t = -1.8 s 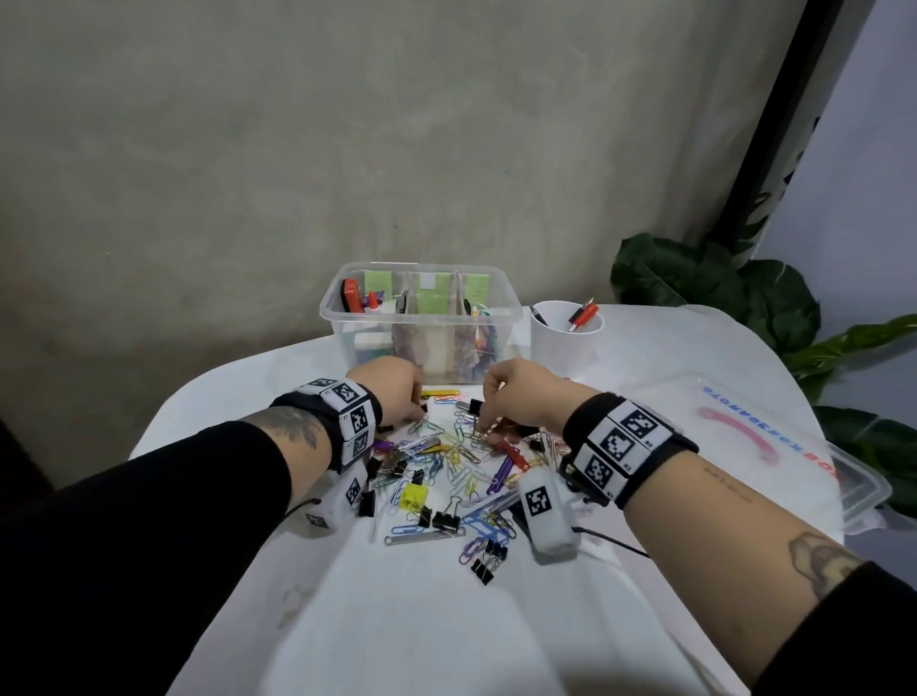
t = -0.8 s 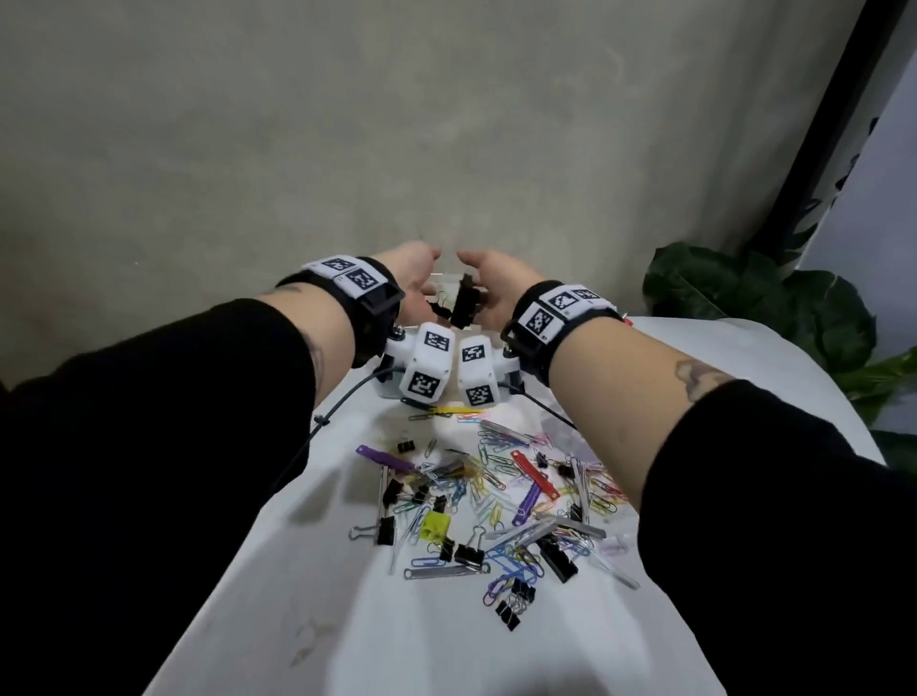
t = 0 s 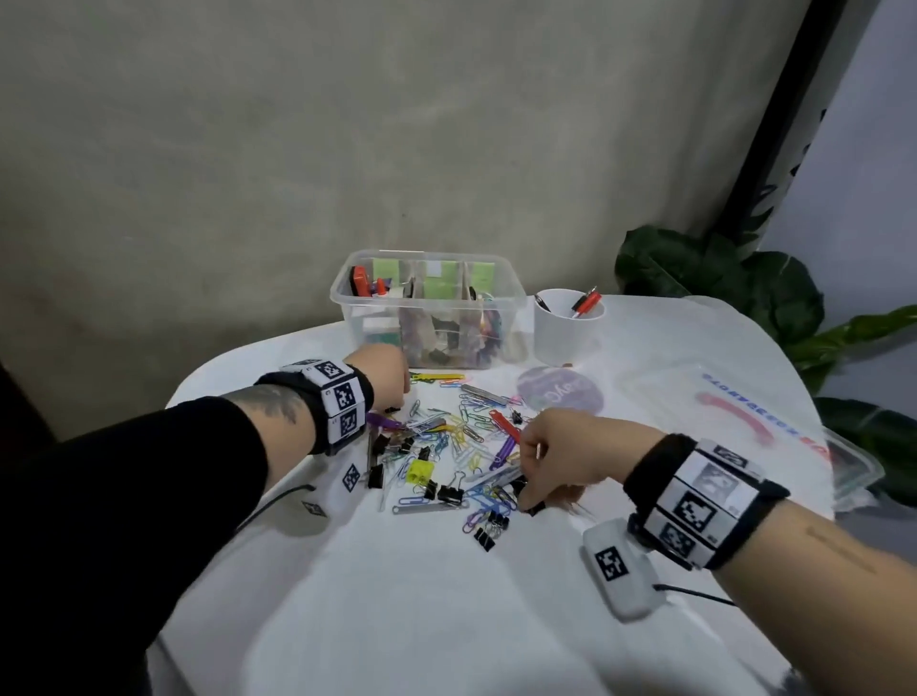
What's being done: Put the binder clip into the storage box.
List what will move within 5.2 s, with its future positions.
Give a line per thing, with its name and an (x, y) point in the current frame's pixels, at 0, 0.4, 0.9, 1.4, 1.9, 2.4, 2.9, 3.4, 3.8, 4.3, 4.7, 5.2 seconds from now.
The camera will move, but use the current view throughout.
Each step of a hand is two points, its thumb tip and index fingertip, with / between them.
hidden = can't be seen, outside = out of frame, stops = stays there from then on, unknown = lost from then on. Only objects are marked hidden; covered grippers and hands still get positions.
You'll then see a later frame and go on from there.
bunch of black binder clips: (529, 499) (521, 461) (494, 410) (487, 422) (480, 432) (445, 493) (480, 437) (484, 453) (487, 433) (490, 409) (537, 466) hidden
bunch of small black binder clips: hidden hidden hidden (379, 437) (371, 463) (361, 401) (382, 452) (348, 395) (363, 407) (382, 421) (397, 432) (494, 483)
left hand: (397, 398)/(400, 395) (413, 380)/(417, 368) (405, 443)/(382, 436) (386, 433)/(371, 439) (382, 502)/(375, 467) (358, 386)/(377, 381) (418, 436)/(381, 441) (369, 385)/(364, 387) (311, 369)/(306, 367) (337, 397)/(302, 410) (422, 424)/(420, 431) (519, 548)/(512, 508)
right hand: (526, 512)/(537, 484) (521, 460)/(518, 448) (477, 400)/(460, 407) (402, 447)/(418, 442) (461, 424)/(440, 441) (427, 492)/(464, 466) (453, 420)/(464, 431) (416, 455)/(447, 443) (440, 460)/(449, 465) (462, 394)/(459, 394) (492, 453)/(530, 471) (523, 476)/(530, 475)

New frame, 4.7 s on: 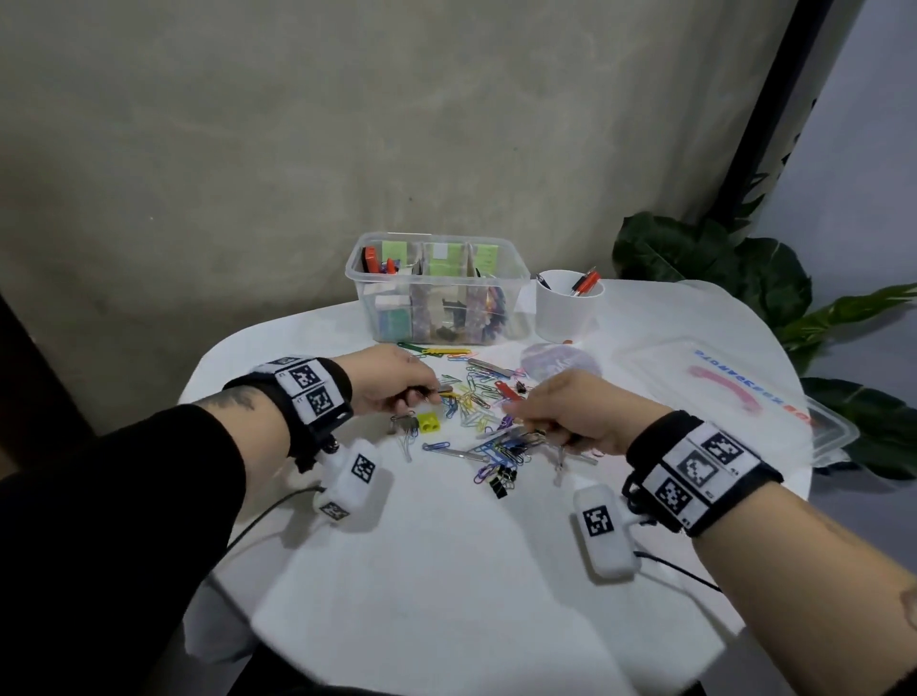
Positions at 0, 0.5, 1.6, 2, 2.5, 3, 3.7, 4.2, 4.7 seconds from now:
bunch of black binder clips: (542, 425) hidden (556, 401) (589, 421) (572, 415) (592, 375) (588, 354) (538, 328) (506, 286)
bunch of small black binder clips: (413, 396) (503, 438) (466, 383) (476, 417) (469, 407) (485, 377) (503, 343) (485, 321) (442, 266)
left hand: (435, 389)/(433, 394) (527, 494)/(519, 461) (496, 374)/(502, 371) (515, 463)/(491, 448) (506, 376)/(496, 390) (526, 355)/(516, 362) (508, 332)/(506, 333) (496, 303)/(510, 297) (447, 238)/(453, 261)
right hand: (502, 412)/(536, 427) (529, 435)/(535, 434) (544, 384)/(555, 393) (547, 393)/(560, 398) (545, 385)/(545, 393) (567, 350)/(571, 355) (563, 316)/(575, 327) (514, 295)/(502, 299) (489, 260)/(492, 267)

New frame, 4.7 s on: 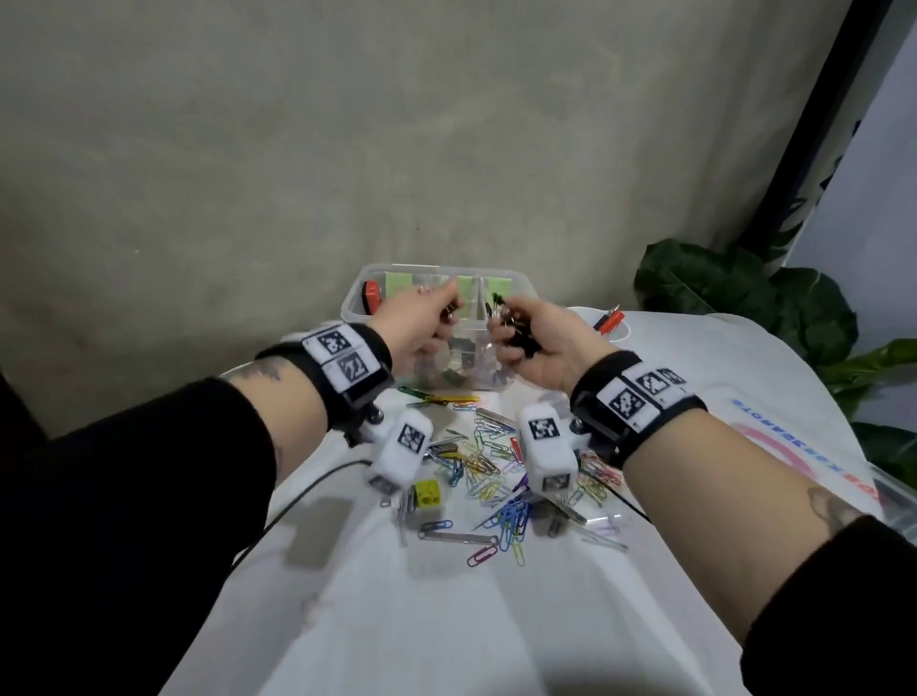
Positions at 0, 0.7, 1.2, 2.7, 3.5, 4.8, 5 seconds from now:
bunch of purple, green and silver paper fasteners: hidden hidden hidden (430, 462) (435, 365) (398, 438) (404, 440)
bunch of yellow and silver paper fasteners: hidden hidden hidden (510, 413) (499, 346) (460, 390) (453, 397)
left hand: (454, 280)/(460, 305) (462, 251)/(466, 276) (444, 411)/(441, 400) (458, 424)/(438, 430) (417, 377)/(423, 368) (408, 422)/(409, 417) (403, 442)/(407, 431)
right hand: (501, 305)/(504, 314) (453, 271)/(447, 287) (477, 397)/(475, 391) (526, 421)/(520, 416) (493, 393)/(488, 370) (460, 402)/(472, 419) (462, 437)/(481, 421)

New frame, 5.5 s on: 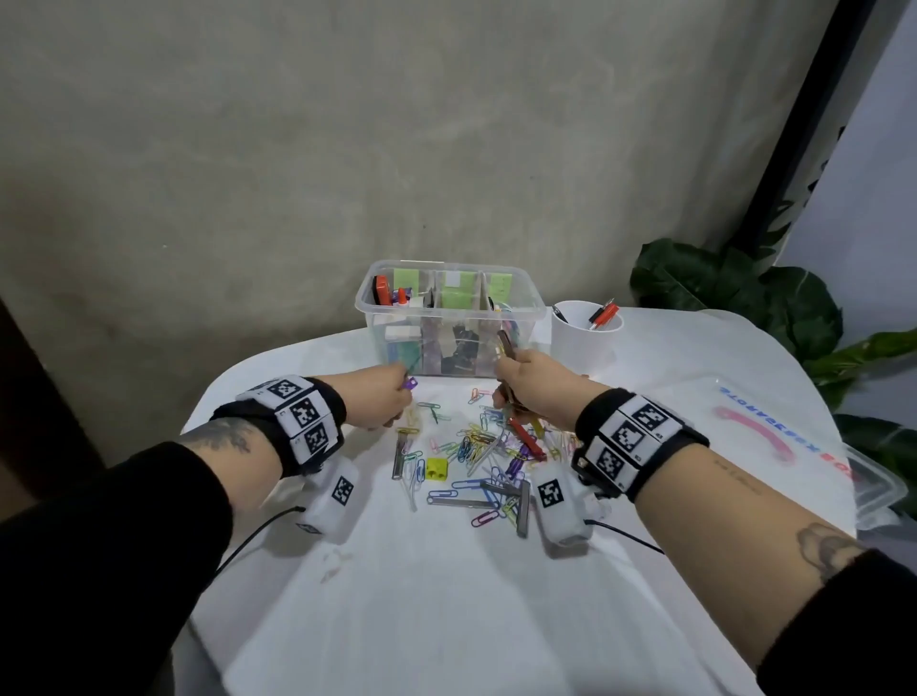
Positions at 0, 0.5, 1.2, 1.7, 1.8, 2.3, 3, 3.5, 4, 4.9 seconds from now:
bunch of purple, green and silver paper fasteners: (408, 383) (433, 391) (475, 405) (488, 394) (493, 401) (497, 393) (490, 382) (486, 403) (504, 409) (486, 411)
bunch of yellow and silver paper fasteners: (506, 359) (484, 423) (534, 407) (588, 432) (598, 439) (559, 428) (550, 414) (568, 401) (575, 400) (553, 414)
left hand: (405, 388)/(398, 399) (401, 450)/(387, 451) (508, 416)/(492, 422) (510, 409)/(513, 431) (514, 415)/(518, 436) (514, 396)/(511, 422) (507, 389)/(499, 408) (506, 414)/(500, 442) (547, 436)/(531, 443) (503, 416)/(506, 432)
right hand: (499, 366)/(497, 378) (484, 450)/(500, 461) (520, 388)/(509, 399) (568, 404)/(559, 417) (573, 409)/(564, 415) (519, 432)/(528, 439) (522, 408)/(513, 403) (540, 395)/(531, 388) (544, 392)/(541, 396) (536, 423)/(544, 437)

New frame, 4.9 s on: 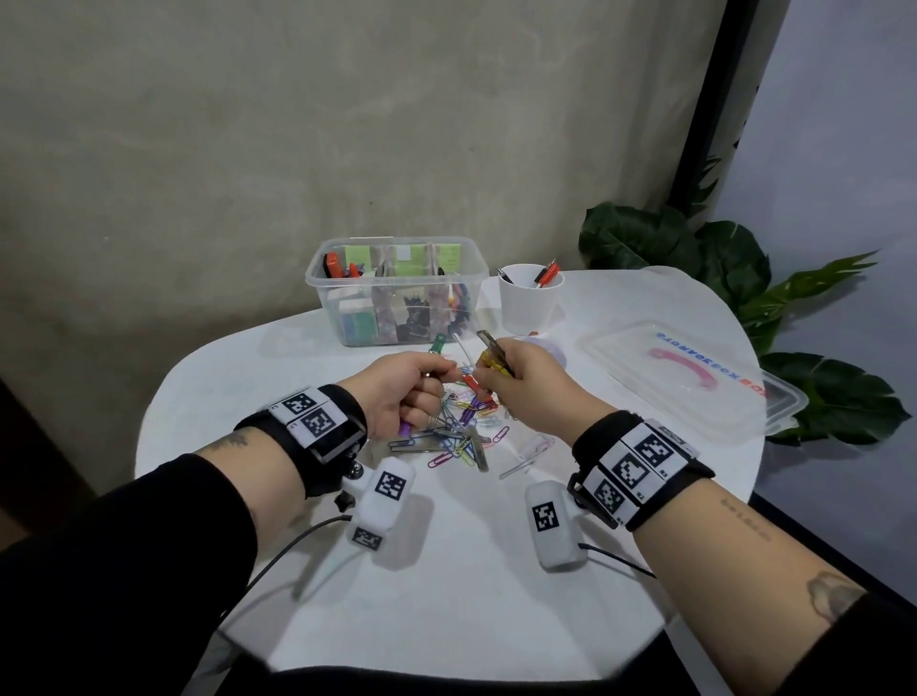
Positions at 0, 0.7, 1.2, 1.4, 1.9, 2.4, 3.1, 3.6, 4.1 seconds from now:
bunch of purple, green and silver paper fasteners: (431, 362) (437, 377) (436, 386) (433, 390) (433, 393) (433, 396) (461, 395) (484, 384) (481, 390)
bunch of yellow and silver paper fasteners: (493, 359) (482, 364) (499, 351) (494, 376) (484, 383) (473, 391) (487, 387) (484, 390) (481, 394)
left hand: (449, 366)/(450, 378) (453, 340)/(460, 364) (447, 356)/(463, 361) (439, 362)/(452, 361) (455, 340)/(470, 364) (425, 353)/(443, 362) (465, 365)/(493, 368) (515, 419)/(488, 414) (504, 413)/(477, 406)
right hand: (478, 368)/(486, 381) (453, 362)/(458, 381) (472, 359)/(476, 366) (488, 328)/(471, 354) (458, 384)/(429, 377) (459, 363)/(462, 351) (463, 353)/(471, 339) (548, 451)/(528, 437) (540, 405)/(544, 403)

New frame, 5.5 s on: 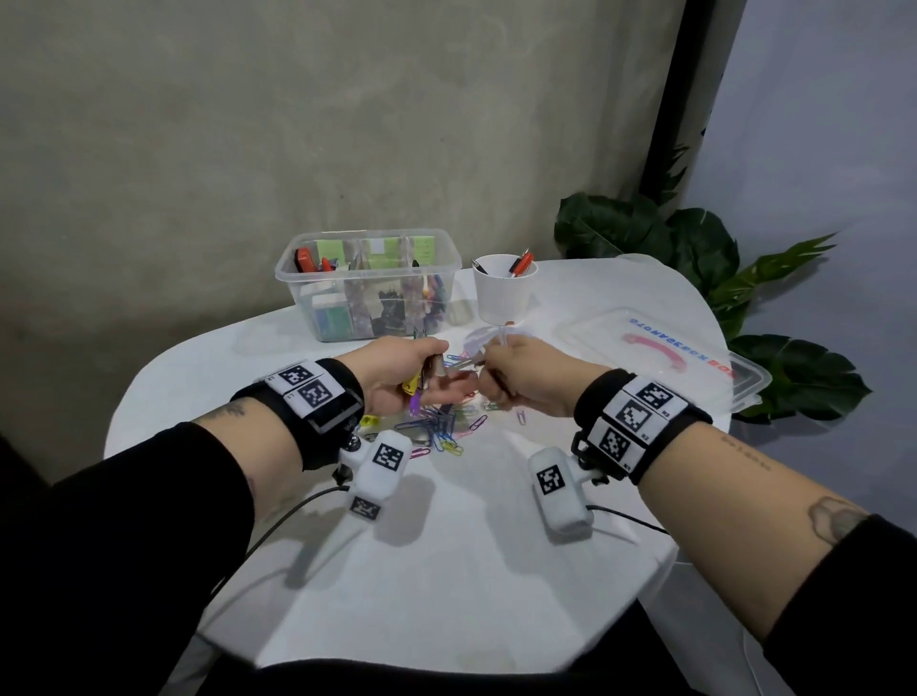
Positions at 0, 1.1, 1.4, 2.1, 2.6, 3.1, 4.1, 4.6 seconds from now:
bunch of purple, green and silver paper fasteners: (420, 382) (466, 319) (481, 350) (442, 359) (412, 317) (414, 352) (396, 344) (400, 330)
red paper fastener: hidden (462, 384) (462, 384) (455, 386) (434, 373) (412, 360) (399, 344) (409, 333)
purple paper fastener: hidden (447, 394) (447, 394) (447, 394) (447, 394) (443, 379) (444, 323) (446, 319)
white fastener strip: (467, 360) (515, 329) (535, 332) (541, 340) (467, 338) (458, 350) (498, 294) (488, 282)
left hand: (448, 350)/(454, 361) (505, 333)/(477, 356) (478, 372)/(479, 370) (450, 397)/(434, 382) (421, 332)/(420, 341) (430, 380)/(415, 381) (422, 367)/(410, 366) (438, 339)/(426, 355)
right hand: (485, 360)/(483, 369) (503, 335)/(504, 343) (524, 359)/(532, 360) (536, 362)/(538, 357) (456, 371)/(468, 367) (459, 383)/(470, 375) (465, 319)/(478, 319) (457, 301)/(464, 309)

